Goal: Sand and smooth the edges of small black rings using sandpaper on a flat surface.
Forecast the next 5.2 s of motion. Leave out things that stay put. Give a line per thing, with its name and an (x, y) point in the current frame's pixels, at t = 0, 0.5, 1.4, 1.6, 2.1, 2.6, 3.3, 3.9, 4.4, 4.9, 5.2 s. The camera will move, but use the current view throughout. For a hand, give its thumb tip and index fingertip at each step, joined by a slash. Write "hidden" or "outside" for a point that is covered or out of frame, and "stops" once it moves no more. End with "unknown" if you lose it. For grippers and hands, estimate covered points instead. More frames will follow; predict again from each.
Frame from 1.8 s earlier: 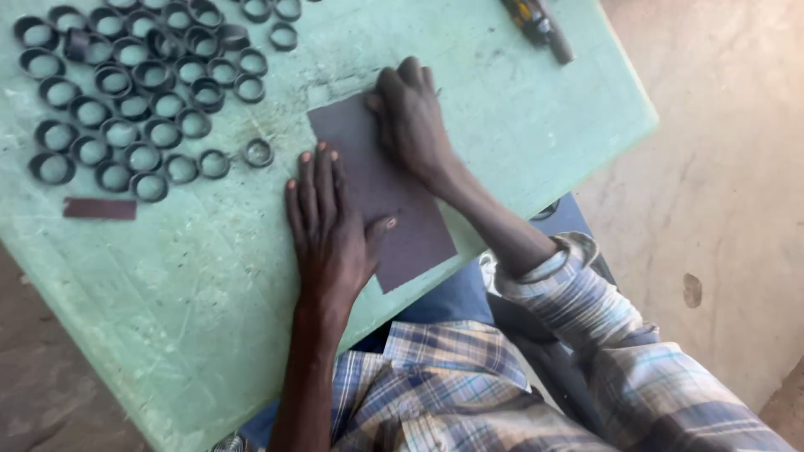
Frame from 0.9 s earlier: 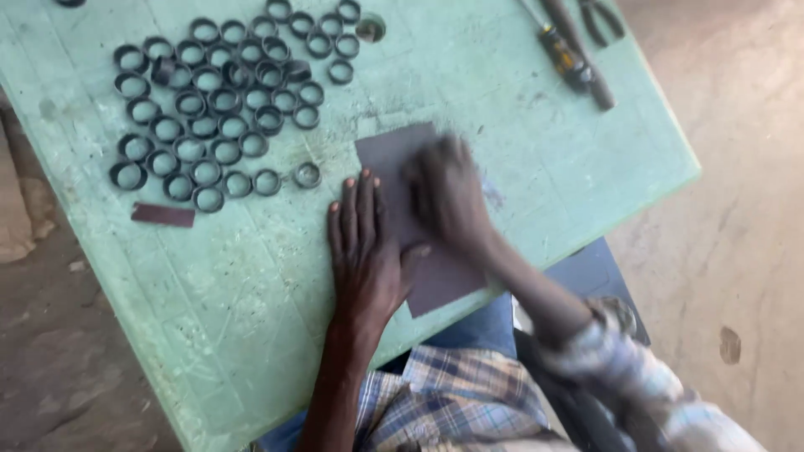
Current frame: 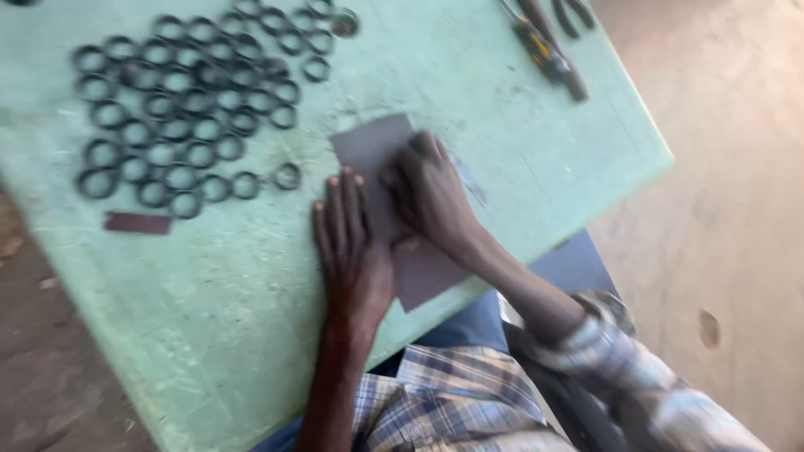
small black ring: hidden hidden (386, 144) (394, 147) (388, 165) (385, 177) hidden hidden hidden (396, 140) (397, 138)
right hand: (389, 147)/(398, 140) (394, 143)/(385, 125) (399, 154)/(396, 138) (412, 145)/(405, 131) (398, 178)/(387, 162) (394, 155)/(390, 147) (401, 150)/(399, 135) (404, 148)/(403, 139) (401, 154)/(394, 133) (396, 153)/(389, 118) (417, 142)/(409, 125)

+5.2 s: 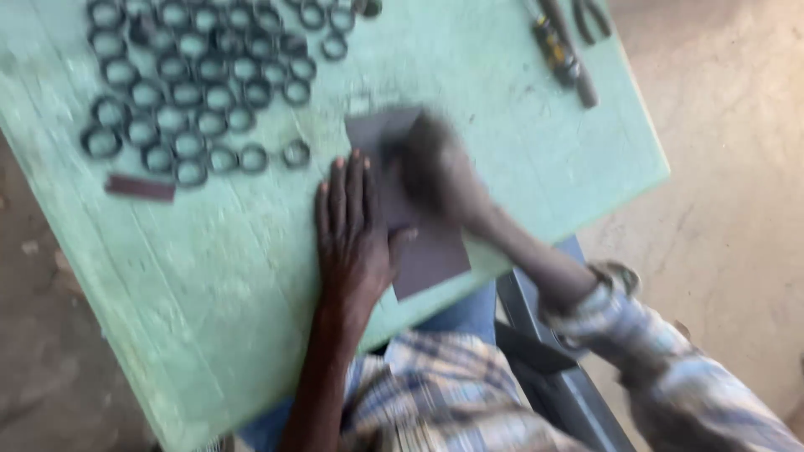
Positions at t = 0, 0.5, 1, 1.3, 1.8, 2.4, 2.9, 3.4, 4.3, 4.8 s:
small black ring: (400, 138) (402, 135) (404, 132) (406, 135) (398, 159) (417, 104) (418, 132) hidden hidden hidden
left hand: (417, 228)/(363, 165) (417, 224)/(362, 159) (416, 230)/(361, 164) (417, 228)/(361, 161) (418, 228)/(363, 161) (416, 224)/(363, 159) (415, 224)/(361, 158) (417, 227)/(362, 160) (420, 220)/(364, 159) (411, 211)/(360, 149)
right hand: (418, 144)/(412, 127) (403, 156)/(393, 139) (413, 120)/(416, 108) (433, 142)/(436, 123) (415, 140)/(406, 134) (415, 135)/(414, 123) (446, 120)/(438, 96) (416, 152)/(405, 134) (413, 151)/(396, 125) (420, 143)/(409, 119)

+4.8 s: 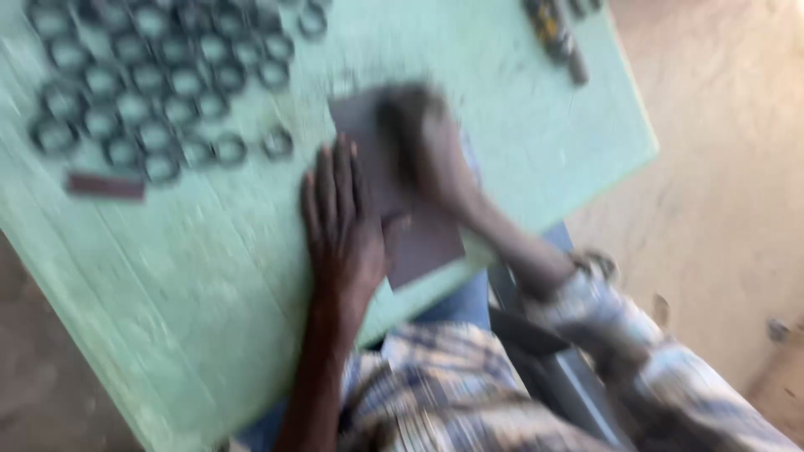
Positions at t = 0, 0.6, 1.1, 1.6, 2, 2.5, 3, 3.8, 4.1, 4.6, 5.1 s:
small black ring: hidden (383, 166) hidden hidden hidden (387, 126) (389, 118) (392, 107) (407, 134) hidden hidden
left hand: (406, 209)/(351, 145) (407, 213)/(357, 152) (418, 214)/(356, 146) (412, 218)/(350, 152) (415, 219)/(356, 151) (410, 217)/(351, 151) (412, 218)/(352, 151) (407, 216)/(352, 151) (408, 226)/(351, 158) (409, 225)/(351, 158) (416, 230)/(358, 164)
right hand: (414, 136)/(402, 111) (416, 147)/(396, 117) (408, 144)/(399, 117) (387, 136)/(392, 113) (403, 144)/(386, 122) (392, 141)/(388, 111) (402, 137)/(391, 121) (406, 123)/(409, 116) (418, 139)/(414, 109) (395, 163)/(386, 146) (398, 158)/(390, 141)

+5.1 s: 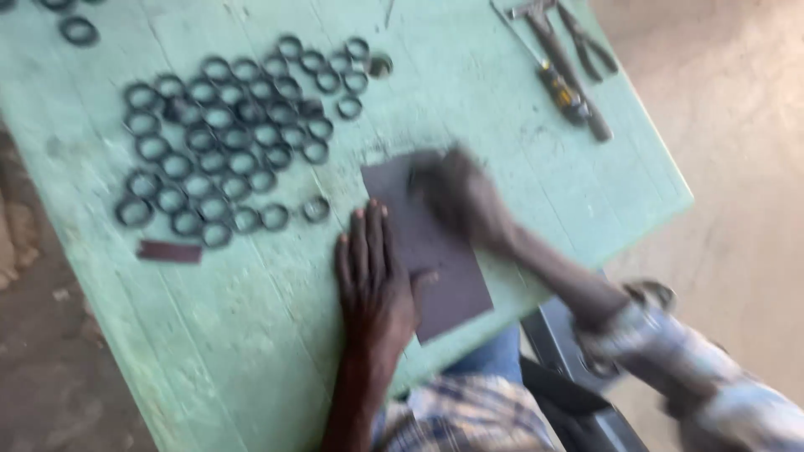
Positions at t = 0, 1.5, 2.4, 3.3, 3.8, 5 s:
small black ring: hidden (427, 208) (411, 255) (418, 263) (427, 277) (417, 266)
small metal blade: hidden hidden hidden (453, 257) (432, 277) (429, 269)
left hand: (435, 266)/(376, 205) (405, 253)/(380, 194) (410, 274)/(400, 233) (424, 283)/(417, 248) (424, 280)/(426, 256) (420, 277)/(416, 244)
right hand: (415, 196)/(407, 180) (433, 228)/(448, 174) (464, 213)/(473, 211) (470, 270)/(449, 265) (440, 270)/(429, 279) (441, 269)/(440, 265)

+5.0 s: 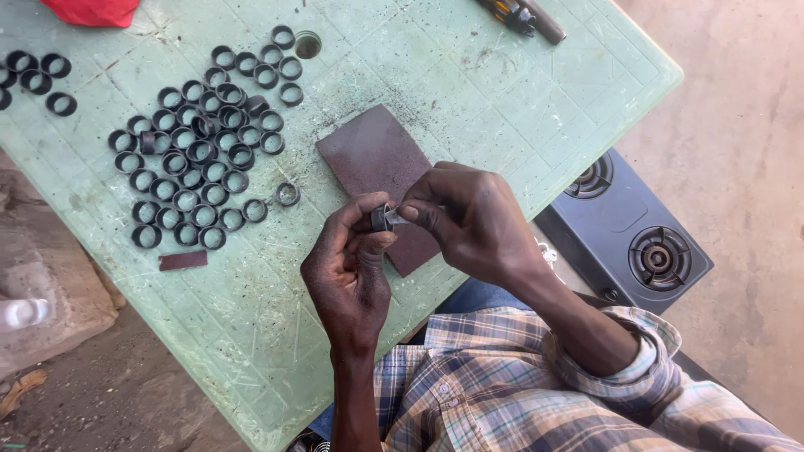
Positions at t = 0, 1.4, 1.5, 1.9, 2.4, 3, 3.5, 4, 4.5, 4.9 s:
small black ring: (382, 217) (381, 225) (383, 228) (376, 225) (382, 230) (379, 232) (382, 235) (371, 229) (375, 234) (374, 237)
small metal blade: (396, 217) (388, 216) (386, 219) (391, 226) (390, 223) (392, 234) (387, 232) (382, 230) (386, 236) (390, 240)
left hand: (385, 227)/(378, 199) (379, 232)/(388, 208) (377, 231)/(394, 214) (382, 239)/(374, 202) (373, 235)/(390, 212) (377, 237)/(375, 210) (364, 227)/(392, 226) (382, 245)/(366, 207) (363, 237)/(380, 217) (371, 243)/(370, 214)
right hand: (403, 215)/(408, 211) (396, 216)/(403, 212) (395, 216)/(403, 211) (403, 227)/(402, 225) (398, 223)/(405, 217) (401, 232)/(406, 227) (394, 223)/(406, 217) (394, 231)/(396, 224) (387, 224)/(399, 217) (397, 235)/(406, 235)

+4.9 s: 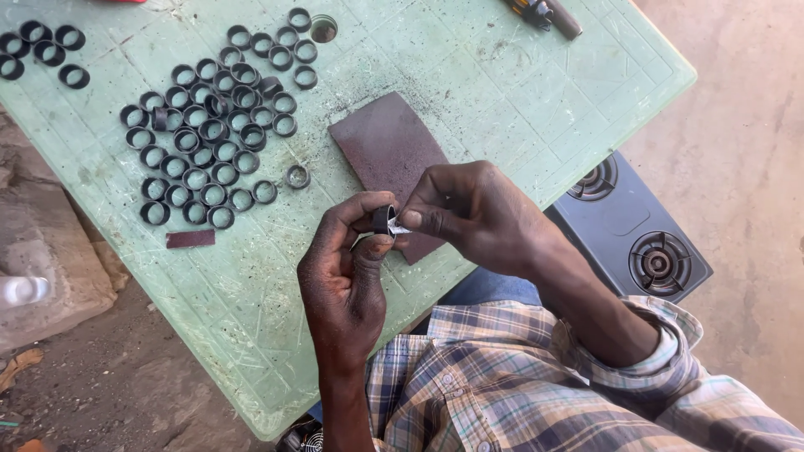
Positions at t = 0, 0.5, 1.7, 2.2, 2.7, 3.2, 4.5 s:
small black ring: (384, 221) (373, 225) (368, 213) (357, 218) (355, 222) stops
small metal blade: (398, 227) (417, 162) hidden hidden (365, 231) hidden (394, 202)
left hand: (381, 227)/(381, 198) (353, 229)/(376, 203) (358, 215)/(365, 192) (364, 229)/(348, 202) (366, 234)/(348, 207) (358, 234)/(336, 207) (357, 236)/(341, 205)
right hand: (407, 222)/(415, 223) (436, 177)/(431, 174) (398, 204)/(381, 194) (396, 228)/(385, 220) (390, 239)/(384, 231) (393, 224)/(395, 217) (399, 210)/(405, 204)

